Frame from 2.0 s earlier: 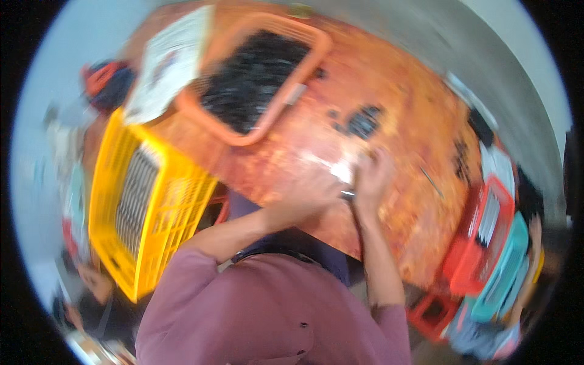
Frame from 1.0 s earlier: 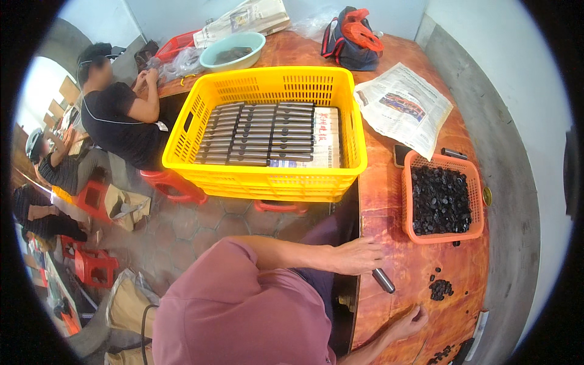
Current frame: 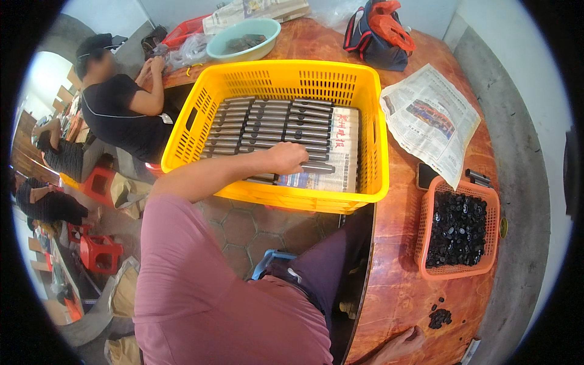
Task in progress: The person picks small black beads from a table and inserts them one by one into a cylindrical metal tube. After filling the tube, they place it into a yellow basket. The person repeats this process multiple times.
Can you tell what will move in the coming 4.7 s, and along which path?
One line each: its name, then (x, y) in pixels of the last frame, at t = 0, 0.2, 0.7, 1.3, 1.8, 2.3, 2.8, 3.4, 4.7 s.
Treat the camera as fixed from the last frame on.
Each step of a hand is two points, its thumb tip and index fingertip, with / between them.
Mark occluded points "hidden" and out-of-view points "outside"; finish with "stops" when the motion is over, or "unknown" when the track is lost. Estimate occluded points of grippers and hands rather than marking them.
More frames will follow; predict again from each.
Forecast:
gray metal tube: hidden hidden hidden hidden hidden hidden outside hidden (388, 330)
left hand: (301, 170)/(303, 160) (297, 177)/(299, 167) (293, 175)/(292, 163) (315, 142)/(307, 133) (379, 327)/(404, 314) (374, 316)/(397, 308) (375, 314)/(398, 309) (379, 324)/(400, 315) (392, 329)/(400, 323)
right hand: (416, 326)/(418, 329) (415, 327)/(418, 330) (415, 327)/(414, 330) (414, 324)/(414, 327) (405, 339)/(409, 338) outside outside outside (363, 334)/(377, 342)

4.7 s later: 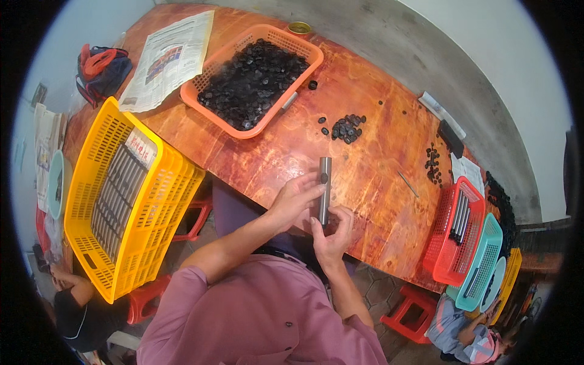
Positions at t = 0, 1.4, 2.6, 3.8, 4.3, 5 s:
gray metal tube: (324, 191) (309, 182) (311, 184) (311, 186) (307, 210) (316, 206)
small black oval bead: hidden hidden (357, 170) (317, 176) hidden hidden
left hand: (322, 186)/(326, 174) (311, 179)/(318, 165) (313, 182)/(318, 164) (313, 181)/(321, 164) (317, 190)/(324, 201) (327, 195)/(331, 199)
right hand: (313, 218)/(331, 208) (343, 154)/(344, 149) (356, 174)/(362, 164) (321, 182)/(323, 172) (327, 183)/(326, 179) (338, 185)/(340, 174)

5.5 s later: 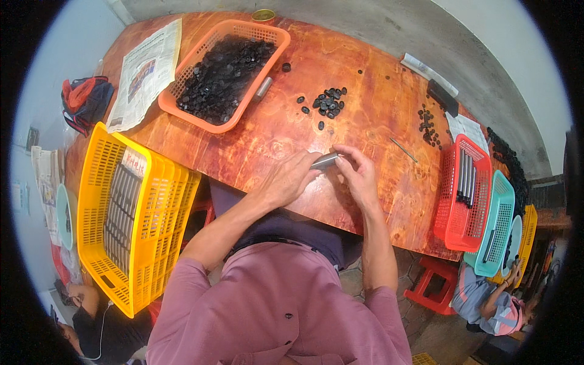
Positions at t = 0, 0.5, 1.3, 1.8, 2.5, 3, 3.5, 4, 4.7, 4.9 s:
gray metal tube: (308, 169) (306, 163) (304, 165) (316, 178) (313, 190) (308, 164) (303, 166) (304, 168) (303, 173) (304, 176)
left hand: (316, 175)/(318, 157) (312, 170)/(319, 155) (314, 175)/(317, 158) (321, 170)/(328, 169) (328, 173)/(324, 190) (320, 176)/(322, 156) (316, 175)/(319, 159) (317, 179)/(321, 164) (313, 183)/(317, 164) (312, 188)/(316, 170)
right hand: (337, 159)/(333, 148) (335, 166)/(334, 156) (332, 171)/(333, 162) (340, 167)/(339, 151) (333, 174)/(334, 161) (337, 166)/(335, 158) (333, 172)/(334, 165) (333, 176)/(335, 170) (331, 142)/(333, 142) (331, 145)/(332, 145)

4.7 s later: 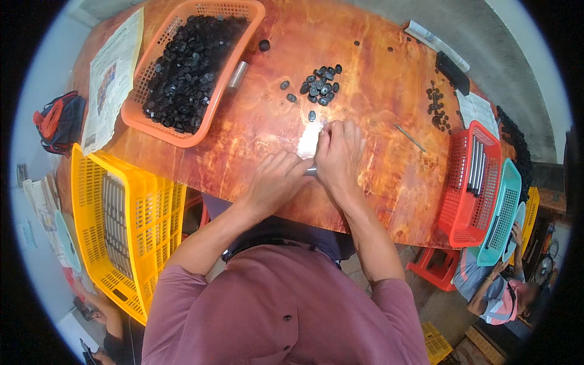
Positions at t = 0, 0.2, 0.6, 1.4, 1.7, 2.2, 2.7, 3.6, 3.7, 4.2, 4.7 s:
gray metal tube: (294, 171) (295, 175) (298, 173) (259, 171) (271, 158) (105, 206) (156, 205) (162, 216) (162, 216) hidden hidden
left hand: (307, 180)/(310, 160) (306, 185)/(309, 166) (308, 183)/(307, 166) (259, 171)/(259, 161) (271, 159)/(267, 154) (117, 205)/(101, 188) (159, 210)/(154, 203) (162, 223)/(155, 219) (157, 220)/(152, 217) (130, 209)/(129, 209) (227, 191)/(222, 187)
right hand: (325, 132)/(328, 131) (325, 136)/(326, 135) (328, 135)/(331, 133) (352, 113)/(350, 119) (356, 111)/(357, 114) (364, 109)/(366, 111) (351, 107)/(363, 120) (358, 111)/(372, 117) (356, 111)/(370, 116) (348, 125)/(354, 130) (320, 144)/(323, 138)

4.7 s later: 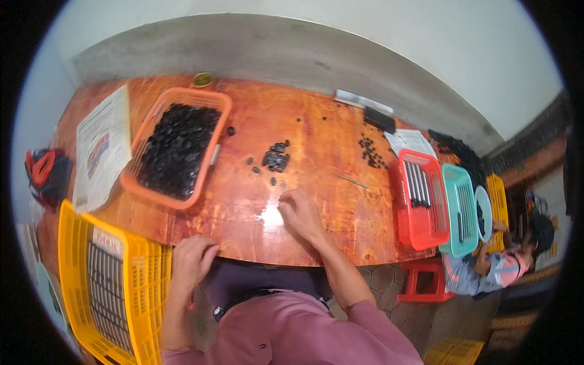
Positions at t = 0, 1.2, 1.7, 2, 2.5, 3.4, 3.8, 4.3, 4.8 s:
gray metal tube: (425, 184) (436, 176) (288, 218) (279, 216) (270, 216) (271, 222) stops
thin metal pick tool: (352, 182) (352, 182) (352, 182) (352, 182) (352, 182) (350, 183) (317, 196) (320, 193) (303, 205)
left hand: (216, 248)/(211, 245) (268, 231)/(263, 229) (289, 223)/(286, 202) (280, 219)/(278, 203) (269, 212)/(273, 200) (271, 214)/(276, 209) stops
right hand: (284, 203)/(285, 198) (440, 187)/(444, 183) (308, 231)/(293, 236) (288, 239)/(284, 234) (297, 211)/(295, 210) (345, 187)/(347, 181) (326, 198)/(329, 195) (330, 199)/(329, 194) (299, 203)/(297, 200)

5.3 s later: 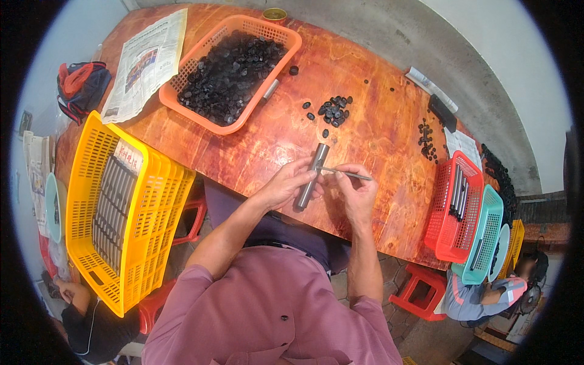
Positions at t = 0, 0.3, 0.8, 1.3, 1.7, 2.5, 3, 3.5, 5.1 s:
thin metal pick tool: (346, 173) (344, 177) (332, 168) (358, 162) (350, 169) (327, 171) (345, 171) (361, 171) (412, 171)
right hand: (338, 171)/(338, 166) (337, 175)/(335, 169) (324, 169)/(326, 165) (349, 161)/(349, 157) (344, 167)/(342, 163) (321, 172)/(322, 168) (322, 169)/(320, 164) (354, 169)/(353, 165) (325, 138)/(324, 132)

